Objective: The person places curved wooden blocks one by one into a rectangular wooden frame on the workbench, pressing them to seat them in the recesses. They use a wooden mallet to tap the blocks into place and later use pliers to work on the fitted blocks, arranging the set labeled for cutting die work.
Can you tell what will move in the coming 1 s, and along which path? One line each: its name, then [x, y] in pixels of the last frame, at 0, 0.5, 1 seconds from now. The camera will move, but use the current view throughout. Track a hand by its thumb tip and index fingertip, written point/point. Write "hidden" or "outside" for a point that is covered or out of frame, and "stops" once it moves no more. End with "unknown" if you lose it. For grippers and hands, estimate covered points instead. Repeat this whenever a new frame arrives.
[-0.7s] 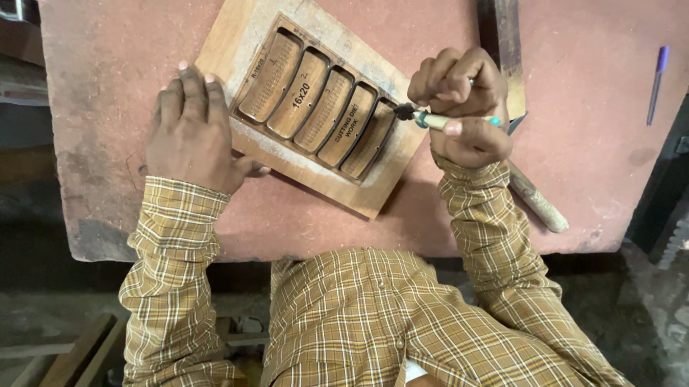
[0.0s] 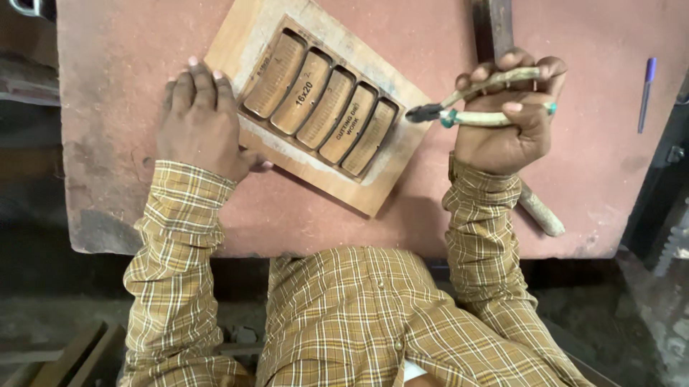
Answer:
pliers with cream and teal handles: [474, 103] [455, 99] [449, 108]
right hand: [507, 101]/[534, 69] [481, 103]/[511, 78] [462, 120]/[497, 101]

